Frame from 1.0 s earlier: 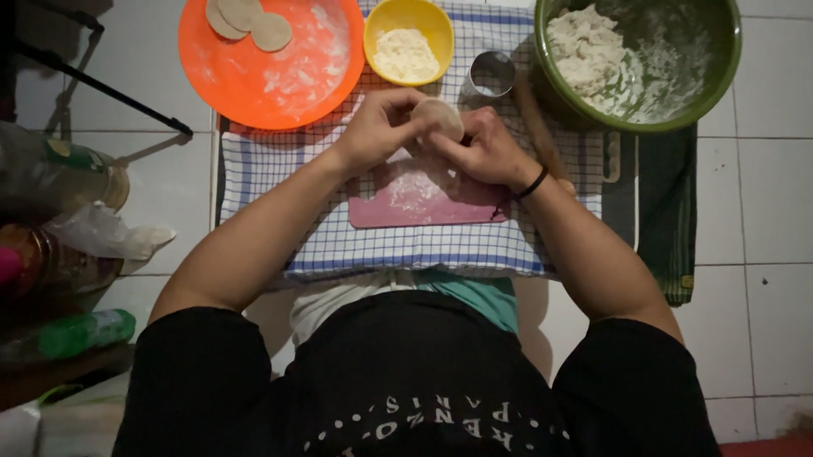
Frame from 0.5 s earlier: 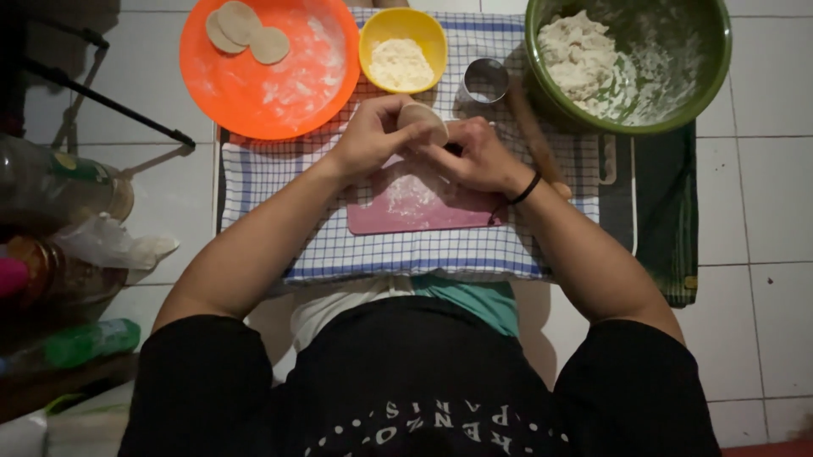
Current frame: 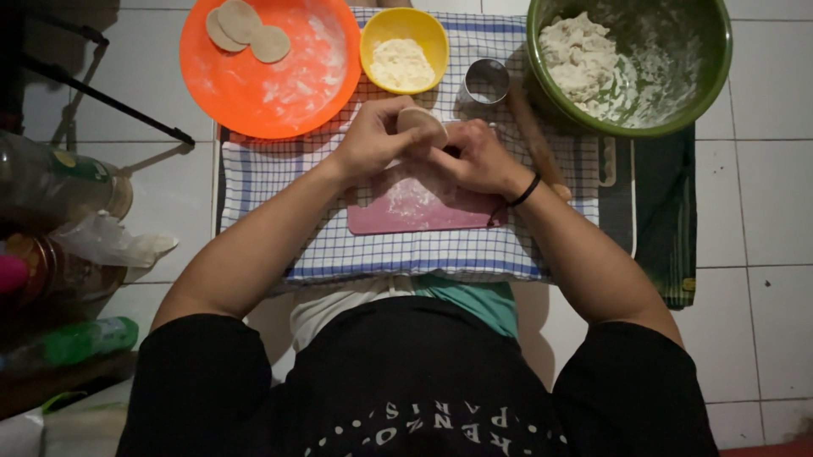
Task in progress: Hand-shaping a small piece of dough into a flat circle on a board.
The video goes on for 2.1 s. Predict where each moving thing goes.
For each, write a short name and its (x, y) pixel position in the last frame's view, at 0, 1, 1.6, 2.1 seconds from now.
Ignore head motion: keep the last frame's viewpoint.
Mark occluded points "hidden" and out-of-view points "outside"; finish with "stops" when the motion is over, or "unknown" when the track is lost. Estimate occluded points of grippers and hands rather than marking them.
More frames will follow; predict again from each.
round dough disc: (422, 128) (430, 141) (432, 143) (427, 138)

